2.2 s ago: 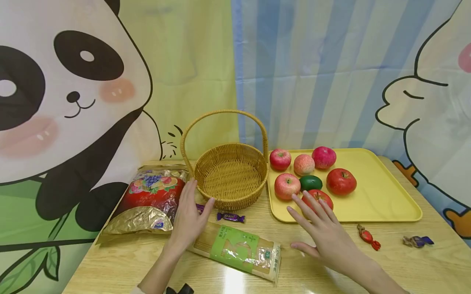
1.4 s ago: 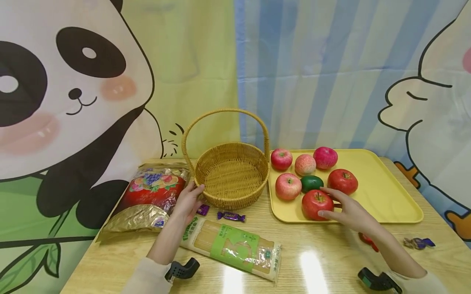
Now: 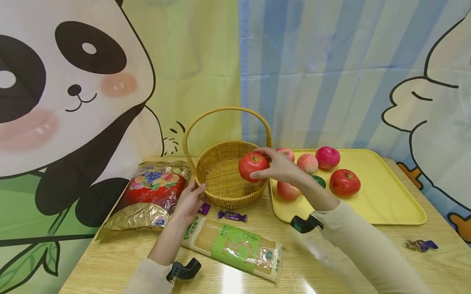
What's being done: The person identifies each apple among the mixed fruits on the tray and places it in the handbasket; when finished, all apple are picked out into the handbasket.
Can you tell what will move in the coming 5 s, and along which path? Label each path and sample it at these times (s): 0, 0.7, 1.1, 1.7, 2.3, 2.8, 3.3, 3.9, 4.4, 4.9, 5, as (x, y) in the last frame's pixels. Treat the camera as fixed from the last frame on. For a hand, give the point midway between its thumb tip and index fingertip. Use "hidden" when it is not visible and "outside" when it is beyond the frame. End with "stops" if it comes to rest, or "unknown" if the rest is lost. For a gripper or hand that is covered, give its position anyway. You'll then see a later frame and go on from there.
red apple: (252, 167) (227, 163) (223, 163) stops
pale pink apple: (288, 190) (288, 190) (288, 190) (288, 190) (288, 190) (289, 186) (291, 186) (276, 171) (245, 162) stops
right hand: (251, 163) (225, 159) (221, 158) (229, 156) (284, 173) (287, 185) (288, 185) (274, 170) (242, 159) stops

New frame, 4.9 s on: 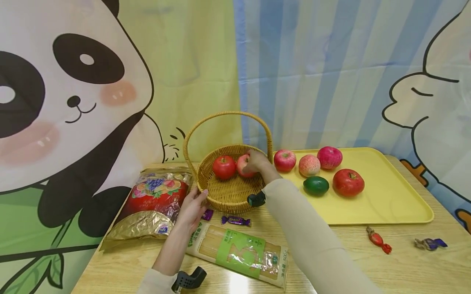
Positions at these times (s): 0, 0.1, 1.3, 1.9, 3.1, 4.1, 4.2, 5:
large red apple: (348, 183) (348, 183) (348, 183) (348, 183) (337, 169) (228, 179) (226, 180) (217, 186)
right hand: (244, 163) (243, 162) (283, 185) (344, 177) (336, 168) (222, 175) (219, 177) (212, 184)

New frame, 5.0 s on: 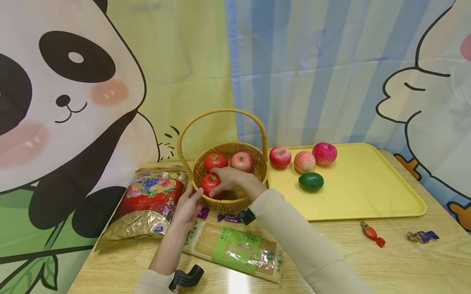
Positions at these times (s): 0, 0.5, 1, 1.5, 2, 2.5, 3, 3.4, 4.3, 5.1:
pink-red apple: (280, 158) (280, 158) (280, 158) (280, 158) (278, 157) (277, 156) (279, 157) (289, 164) (236, 185) (226, 189)
right hand: (207, 183) (215, 178) (254, 177) (280, 154) (277, 154) (276, 155) (278, 154) (284, 162) (232, 184) (223, 190)

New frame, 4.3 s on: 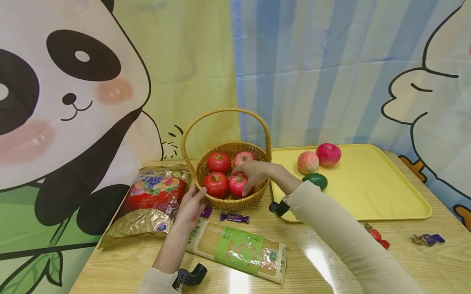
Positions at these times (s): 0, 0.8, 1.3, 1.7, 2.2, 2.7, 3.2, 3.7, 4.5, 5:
pink-red apple: (239, 185) (229, 189) stops
magenta apple: (328, 154) (328, 154) (328, 154) (328, 154) (328, 154) (328, 154) (326, 153) (331, 153) (300, 158) (259, 168)
right hand: (235, 184) (226, 190) (226, 188) (242, 175) (299, 153) (333, 145) (329, 151) (335, 149) (301, 153) (258, 164)

